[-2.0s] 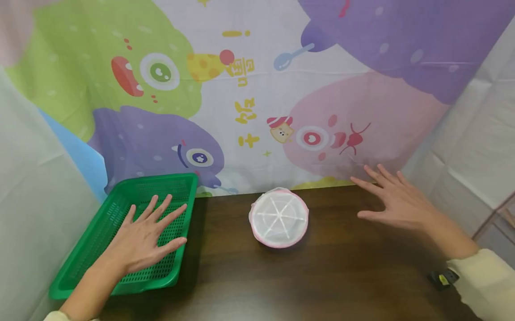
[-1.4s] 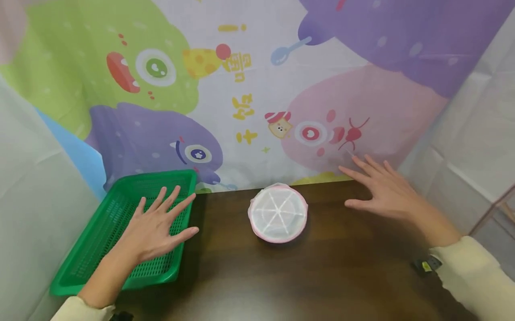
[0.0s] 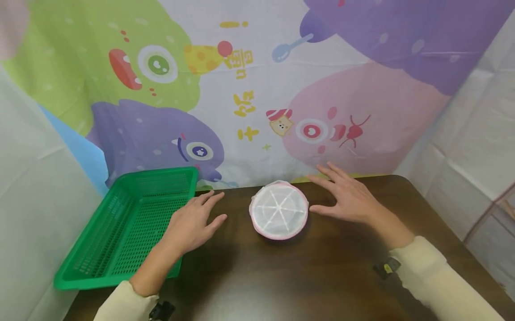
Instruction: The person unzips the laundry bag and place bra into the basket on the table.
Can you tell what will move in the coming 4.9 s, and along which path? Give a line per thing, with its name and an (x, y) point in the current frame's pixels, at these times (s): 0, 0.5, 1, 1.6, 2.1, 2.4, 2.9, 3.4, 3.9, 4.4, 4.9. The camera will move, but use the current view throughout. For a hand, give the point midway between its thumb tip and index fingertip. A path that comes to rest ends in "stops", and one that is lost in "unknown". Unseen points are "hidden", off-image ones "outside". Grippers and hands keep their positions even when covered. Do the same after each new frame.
left hand: (223, 203) (235, 199) (244, 198) (244, 192) (247, 191) (252, 198) (257, 210) (251, 200) (260, 188) (259, 198) (262, 214)
right hand: (304, 191) (295, 191) (287, 192) (278, 186) (278, 189) (280, 194) (279, 194) (280, 191) (283, 197) (283, 199) (282, 195)

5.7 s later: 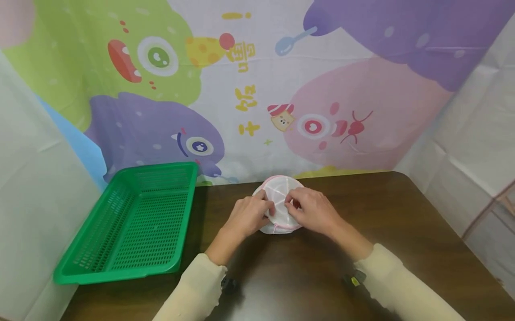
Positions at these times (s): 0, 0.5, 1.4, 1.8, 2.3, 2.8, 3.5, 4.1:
left hand: (268, 214) (269, 206) (267, 204) (264, 204) (257, 205) (263, 207) (269, 208) (267, 208)
right hand: (284, 204) (281, 217) (278, 206) (280, 206) (293, 202) (288, 205) (280, 209) (281, 210)

